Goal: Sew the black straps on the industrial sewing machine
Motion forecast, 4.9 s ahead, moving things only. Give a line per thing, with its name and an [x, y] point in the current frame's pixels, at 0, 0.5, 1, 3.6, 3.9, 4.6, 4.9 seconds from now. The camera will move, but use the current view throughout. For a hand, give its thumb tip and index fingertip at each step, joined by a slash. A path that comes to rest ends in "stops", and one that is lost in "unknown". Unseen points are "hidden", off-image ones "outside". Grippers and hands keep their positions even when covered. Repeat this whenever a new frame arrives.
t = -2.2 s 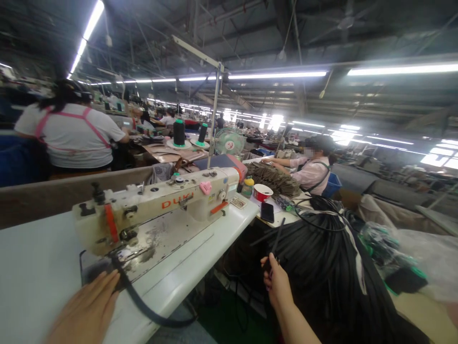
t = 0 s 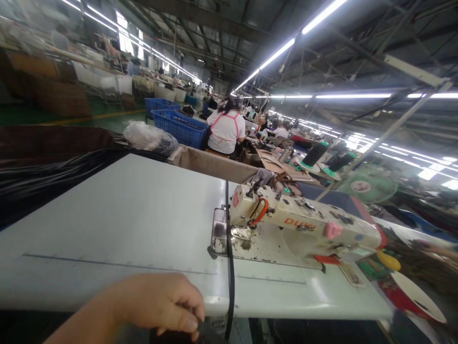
black strap: [231, 268] [231, 268] [231, 268] hidden [228, 237] [232, 194] [232, 191]
black strap: [199, 336] [218, 328] [246, 334] [269, 281] [271, 288] stops
left hand: [192, 334]/[196, 341] [186, 285]/[180, 289] [227, 287]/[219, 282] unknown

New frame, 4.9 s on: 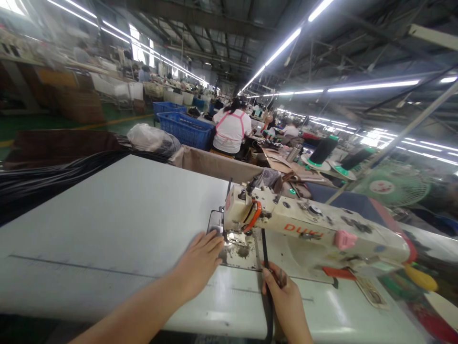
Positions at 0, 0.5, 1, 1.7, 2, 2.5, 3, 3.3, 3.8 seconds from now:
black strap: [228, 192] [230, 189] [230, 186] [215, 196] [210, 197] [191, 207] [199, 224] [208, 221] [185, 260]
black strap: [268, 301] [269, 301] [270, 302] [270, 306] stops
left hand: [220, 257]/[225, 243] [216, 251]/[225, 240] [224, 226]/[232, 223] [220, 230]/[221, 229] [218, 230]/[219, 230] [214, 241]/[217, 240] [221, 259]/[223, 253] [218, 257]/[222, 247] [221, 293]/[225, 264]

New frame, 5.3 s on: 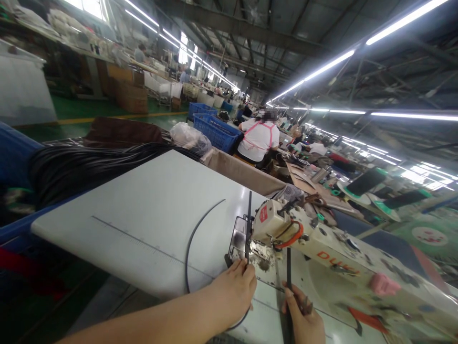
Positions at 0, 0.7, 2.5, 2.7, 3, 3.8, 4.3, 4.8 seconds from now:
black strap: [240, 321] [238, 322] hidden hidden [240, 290] [250, 302] [248, 289] [248, 251]
black strap: [288, 311] [288, 320] [286, 279] [286, 281] [286, 326] [287, 328] [287, 327] [288, 311]
right hand: [288, 287]/[285, 286] [288, 289]/[284, 287] [282, 293]/[278, 289] [282, 295]/[279, 291] [288, 292]/[281, 291] stops

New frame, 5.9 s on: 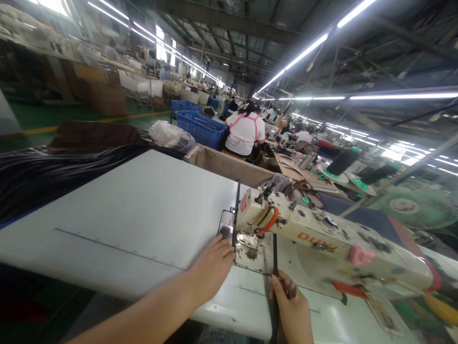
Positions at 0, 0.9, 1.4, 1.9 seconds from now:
black strap: [236, 210] [241, 195] hidden hidden
black strap: [275, 301] [275, 291] [235, 287] [233, 280]
left hand: [231, 260]/[236, 257] [227, 243]/[229, 245] unknown
right hand: [274, 274]/[271, 272] [271, 285]/[270, 280] [236, 300]/[235, 277] [235, 286]/[232, 268]

